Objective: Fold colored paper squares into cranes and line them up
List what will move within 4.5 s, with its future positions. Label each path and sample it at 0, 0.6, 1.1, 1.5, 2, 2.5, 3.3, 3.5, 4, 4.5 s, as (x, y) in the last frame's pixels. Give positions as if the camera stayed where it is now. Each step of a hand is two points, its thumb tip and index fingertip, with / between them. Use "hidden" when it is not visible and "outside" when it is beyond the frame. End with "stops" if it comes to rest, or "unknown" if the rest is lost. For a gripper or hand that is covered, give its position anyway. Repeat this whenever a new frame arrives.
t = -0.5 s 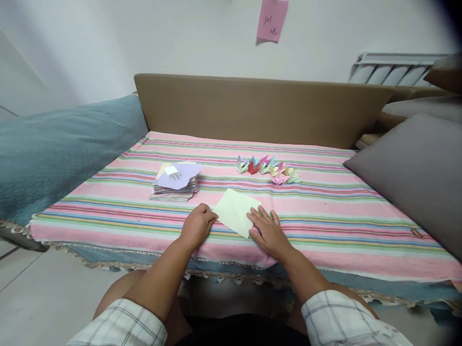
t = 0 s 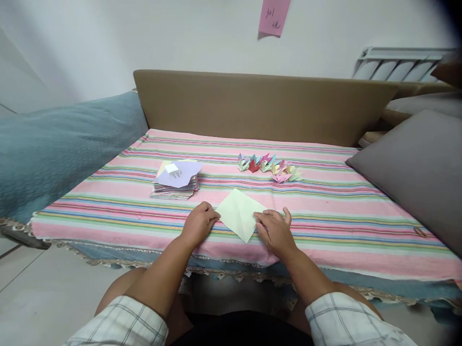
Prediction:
left hand: (216, 217)/(220, 216) (216, 216)/(219, 215) (216, 217)/(219, 216) (227, 221)/(229, 217) (235, 223)/(238, 215) (221, 232)/(222, 212) (222, 226)/(222, 216) (223, 227)/(222, 216) (226, 223)/(222, 218) (221, 219)/(222, 218)
right hand: (258, 223)/(253, 215) (262, 216)/(258, 211) (265, 217)/(260, 214) (265, 218)/(262, 216) (265, 220)/(260, 218) (269, 228)/(257, 215) (265, 224)/(257, 215) (264, 223)/(256, 216) (257, 232)/(256, 215) (266, 224)/(256, 216)

